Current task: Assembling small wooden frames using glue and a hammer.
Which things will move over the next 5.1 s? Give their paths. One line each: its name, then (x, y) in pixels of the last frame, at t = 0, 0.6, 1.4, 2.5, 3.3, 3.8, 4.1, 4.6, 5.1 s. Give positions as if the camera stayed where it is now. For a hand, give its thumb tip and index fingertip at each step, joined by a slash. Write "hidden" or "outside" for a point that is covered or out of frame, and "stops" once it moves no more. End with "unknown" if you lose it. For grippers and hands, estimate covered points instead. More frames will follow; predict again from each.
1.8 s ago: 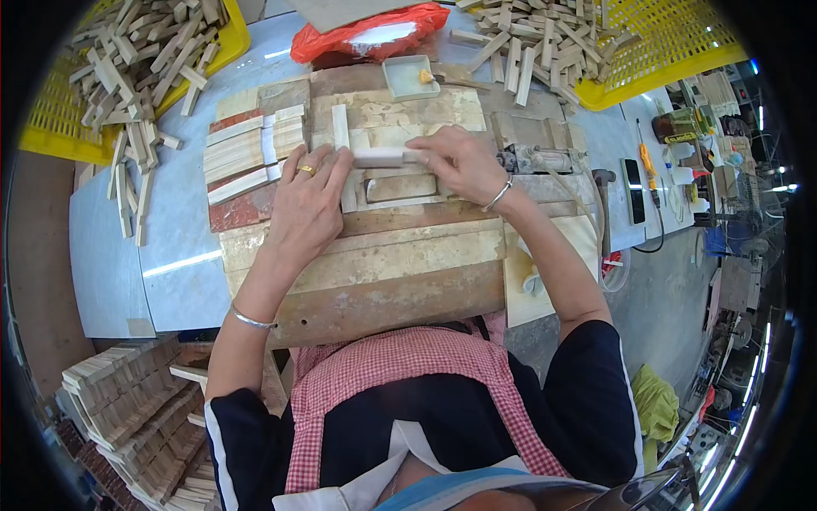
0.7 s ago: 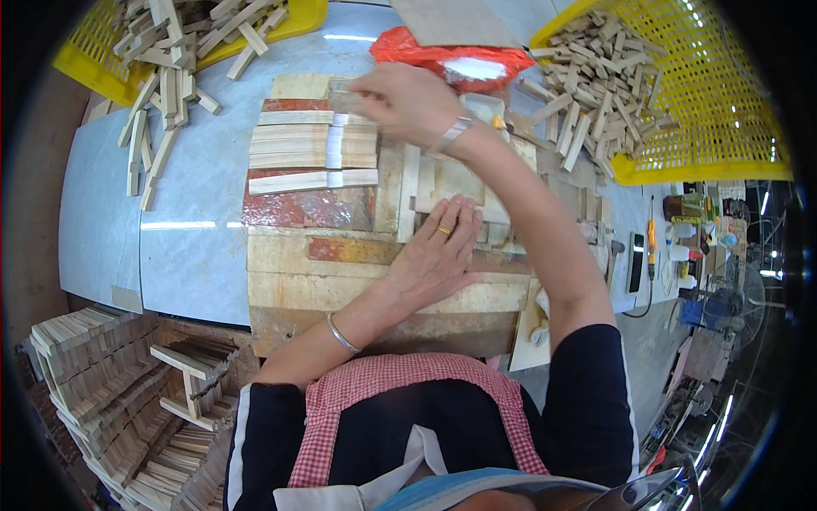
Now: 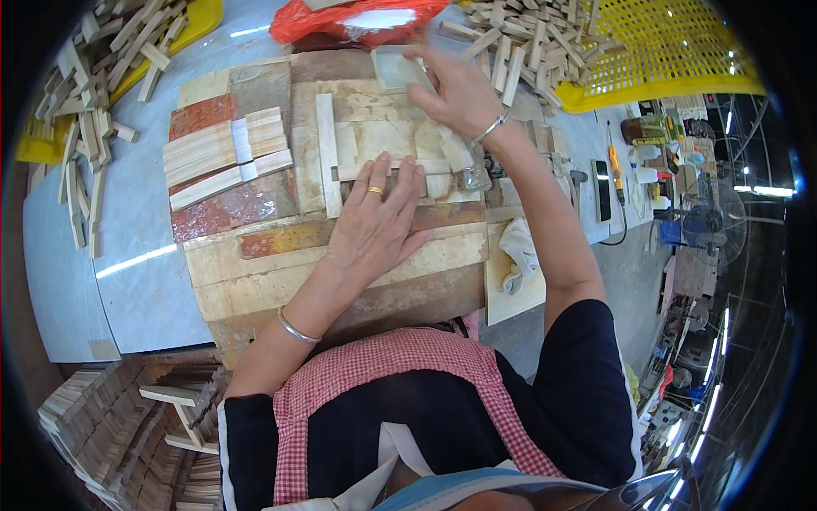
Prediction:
short wooden crossbar: (394, 169) (390, 169) (388, 168) (382, 169) (393, 159) (416, 118) (410, 162) (387, 154) (385, 169)
notched wooden side rail: (328, 155) (328, 155) (328, 155) (328, 155) (329, 152) (384, 50) (357, 140) (327, 138) (326, 156)
notched wooden side rail: (443, 121) (448, 149) (441, 144) (439, 150) (444, 139) (459, 162) (467, 157) (437, 137) (440, 148)
white wiping cloth: (517, 253) (517, 253) (517, 253) (406, 129) (518, 244) (519, 246) (520, 245) (521, 244) (450, 157)
left hand: (424, 230)/(418, 167) (424, 231)/(419, 168) (427, 235)/(446, 183) (418, 229)/(404, 176) (400, 166)/(397, 152) (391, 104)/(398, 93) (394, 193)/(402, 191) (388, 168)/(394, 146) (422, 229)/(393, 164)
right hand: (410, 87)/(407, 50) (430, 113)/(434, 94) (435, 116)/(431, 97) (407, 127)/(410, 109) (508, 240)/(514, 226) (508, 239)/(515, 221) (507, 242)/(516, 223) (509, 239)/(517, 220) (439, 154)/(434, 137)

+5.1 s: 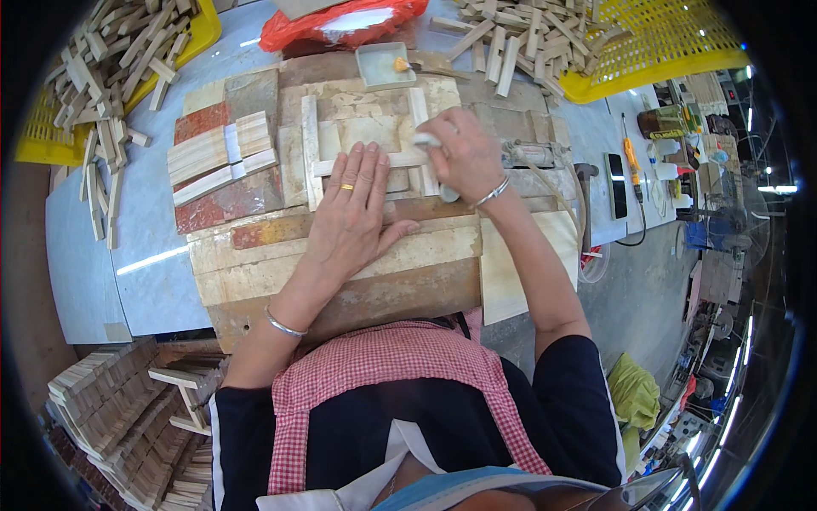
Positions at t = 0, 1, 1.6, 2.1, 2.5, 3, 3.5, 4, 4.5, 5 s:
short wooden crossbar: (373, 164) (370, 161) (372, 162) (371, 163) (373, 163) (371, 160) (374, 162) (375, 160) (169, 203) (180, 397)
notched wooden side rail: (311, 152) (311, 152) (311, 152) (311, 152) (311, 152) (311, 152) (311, 152) (315, 149) (117, 216) (183, 431)
notched wooden side rail: (424, 141) (424, 141) (424, 141) (424, 141) (424, 141) (424, 141) (424, 141) (426, 142) (227, 137) (173, 372)
white wiping cloth: (431, 148) (518, 241) (527, 258) stops
claw hammer: (586, 192) (586, 192) (591, 184) (464, 168) (436, 150) (354, 145) (414, 126) (603, 198) (591, 193) hidden
left hand: (412, 223)/(380, 159) (400, 220)/(382, 160) (408, 221)/(387, 163) (409, 223)/(388, 164) (411, 223)/(391, 164) (411, 223)/(390, 179) (415, 222)/(394, 170) (399, 183)/(383, 146) (212, 194)/(192, 167) (188, 389)/(180, 391)
right hand: (429, 148)/(423, 132) (524, 235)/(529, 224) (589, 206)/(598, 202) (490, 211)/(497, 176) (464, 200)/(465, 167) (405, 187)/(395, 143) (455, 177)/(452, 139) (600, 222)/(611, 211) (589, 216)/(593, 205) (563, 133)/(559, 116)

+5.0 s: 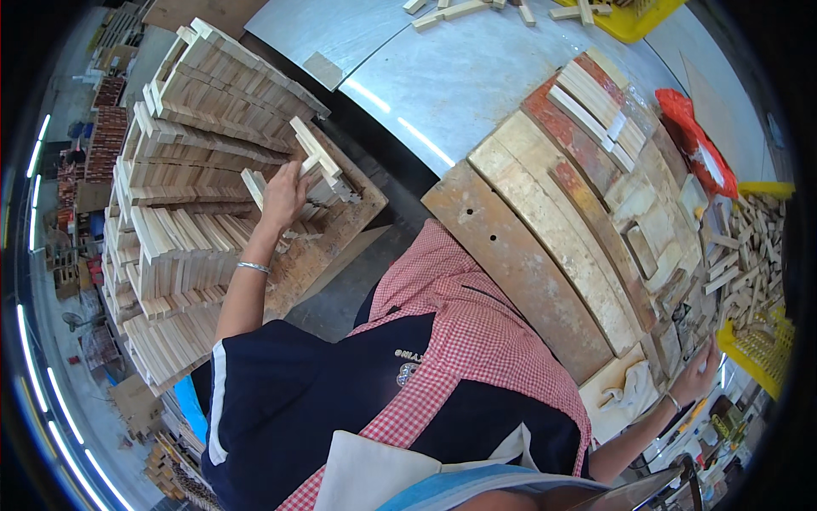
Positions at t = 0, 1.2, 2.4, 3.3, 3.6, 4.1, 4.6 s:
short wooden crossbar: (296, 171) (319, 176) stops
notched wooden side rail: (259, 193) (278, 197) stops
notched wooden side rail: (590, 126) (659, 178) (646, 190) (646, 197) stops
short wooden crossbar: hidden (732, 277) (722, 283) (663, 240) (663, 238) (665, 244) (652, 238)
left hand: (309, 176)/(300, 168) (370, 139)/(372, 115) (615, 213)/(630, 196) (616, 199)/(641, 190) (620, 204)/(641, 190) (620, 301)/(652, 252) (622, 310)/(650, 271)
right hand: (707, 348)/(714, 337) (667, 149)/(679, 141) (706, 273)/(715, 285) (646, 264)/(648, 249) (646, 258)/(648, 245) (662, 209)/(661, 198) (595, 97)/(603, 84)

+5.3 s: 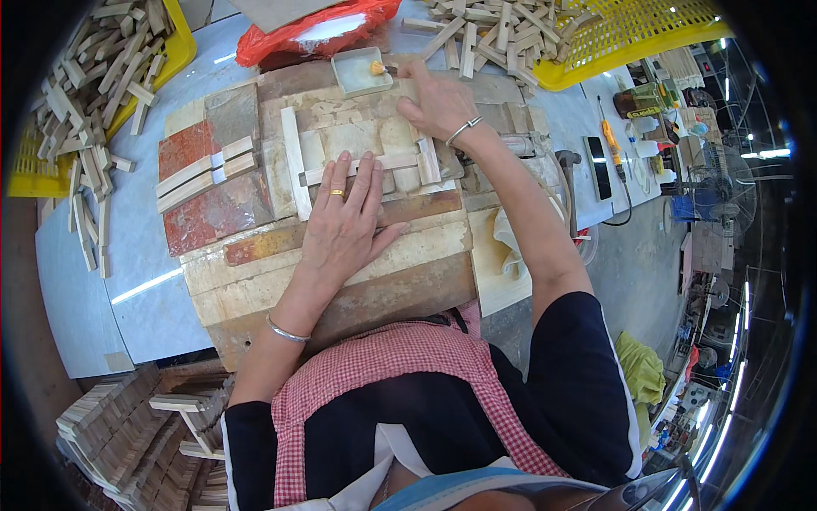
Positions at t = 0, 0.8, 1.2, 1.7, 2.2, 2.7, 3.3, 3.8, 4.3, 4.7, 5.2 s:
white wiping cloth: (508, 240) (508, 240) (508, 240) (506, 235) (409, 140) (316, 136) (504, 223) (499, 221) (401, 153) (405, 157) (302, 164)
notched wooden side rail: (295, 162) (295, 162) (295, 162) (295, 162) (295, 162) (295, 162) hidden hidden (121, 112) (73, 202) (53, 240)
short wooden crossbar: (363, 169) (360, 167) (358, 166) (355, 164) (354, 167) (349, 170) (369, 149) (373, 87) (185, 160) (126, 235) (109, 277)
notched wooden side rail: (423, 138) (419, 141) (412, 143) (403, 132) (403, 132) (403, 132) (408, 120) (417, 57) (260, 203) (189, 244) (175, 247)
left hand: (401, 224)/(375, 165) (417, 230)/(424, 175) (408, 229)/(418, 177) (394, 224)/(374, 166) (391, 225)/(369, 173) (389, 225)/(371, 187) (357, 133)/(354, 124) (371, 119)/(365, 98) (179, 155)/(165, 137) (110, 233)/(103, 217) (95, 283)/(93, 251)
right hand: (399, 101)/(405, 76) (403, 104)/(401, 86) (400, 112)/(398, 91) (501, 239)/(506, 214) (406, 143)/(393, 124) (327, 139)/(317, 123) (511, 214)/(515, 200) (493, 230)/(502, 205) (408, 147)/(404, 136) (402, 159)/(404, 149) (307, 163)/(308, 143)

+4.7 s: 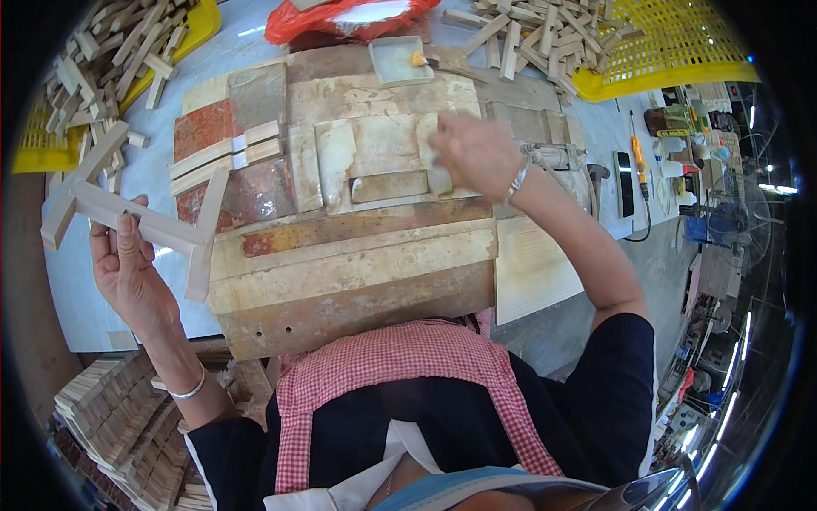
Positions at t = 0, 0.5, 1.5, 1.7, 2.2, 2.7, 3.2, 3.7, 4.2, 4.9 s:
white wiping cloth: (438, 156) (328, 155) (531, 237) (529, 233) (529, 235) (476, 179) (322, 169) (547, 227) (540, 249) (540, 249)
claw hammer: (597, 189) (597, 189) (597, 189) (597, 189) (597, 189) (597, 189) (597, 189) (597, 189) (590, 184) (529, 157)
notched wooden side rail: (82, 181) (60, 222) (332, 134) (320, 120) (325, 135) (324, 152) stops
short wooden crossbar: (138, 220) (117, 267) (391, 152) (381, 137) (387, 145) (385, 163) stops
notched wooden side rail: (207, 234) (192, 238) (449, 145) (436, 126) (441, 131) (441, 138) stops
left hand: (121, 218)/(114, 199) (103, 272)/(102, 237) (405, 160)/(409, 142) (394, 149)/(398, 133) (404, 153)/(404, 140) (430, 226)/(398, 156) (429, 231)/(404, 188) (426, 224)/(402, 160) stops
right hand: (436, 158)/(439, 149) (336, 153)/(339, 132) (522, 236)/(536, 215) (521, 234)/(535, 212) (526, 231)/(531, 213) (472, 180)/(474, 162) (339, 167)/(331, 155) (535, 220)/(544, 204) (585, 208)/(593, 197) (515, 215)/(522, 179)

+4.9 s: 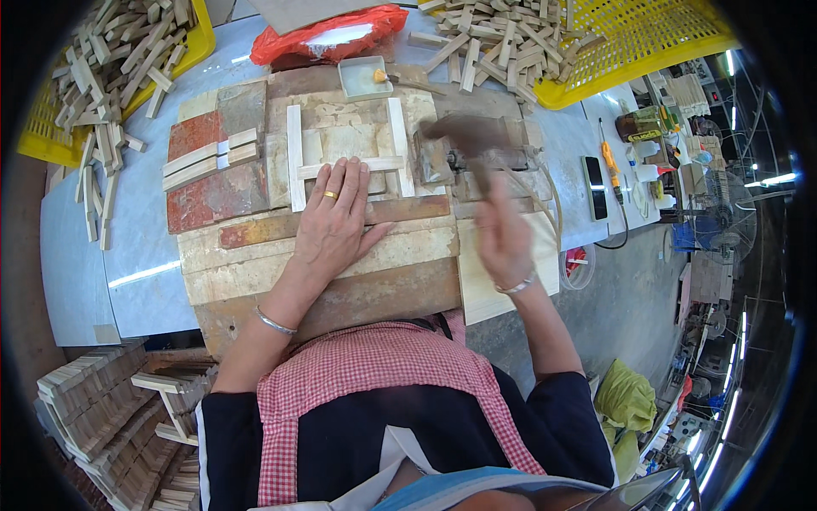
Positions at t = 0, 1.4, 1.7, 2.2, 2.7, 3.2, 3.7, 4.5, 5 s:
claw hammer: (471, 147) (479, 129) (572, 176) (561, 189) stops
notched wooden side rail: (295, 157) (295, 157) (290, 150) (189, 166) (158, 450) (163, 440) (161, 437) (157, 428) (157, 428)
short wooden crossbar: (351, 167) (350, 171) (354, 164) (275, 155) (155, 418) (167, 408) stops
notched wooden side rail: (401, 146) (401, 146) (394, 146) (319, 96) (140, 384) (158, 387) stops
notched wooden side rail: (211, 165) (211, 165) (211, 165) (211, 165) (211, 165) (203, 170) (213, 142) (297, 150) (292, 156)
left hand: (386, 224)/(362, 168) (389, 228)/(364, 173) (363, 187)/(357, 159) (267, 175)/(262, 156) (164, 405)/(156, 406) (179, 414)/(168, 406) (157, 405)/(142, 398) (306, 196)/(303, 167) (296, 200)/(293, 167)
right hand: (468, 208)/(471, 172) (492, 187)/(498, 154) (568, 208)/(581, 190) (559, 212)/(562, 200) (560, 145)/(561, 132) (237, 162)/(225, 150) (216, 148)/(201, 126) (296, 131)/(302, 113) (452, 85)/(479, 75)

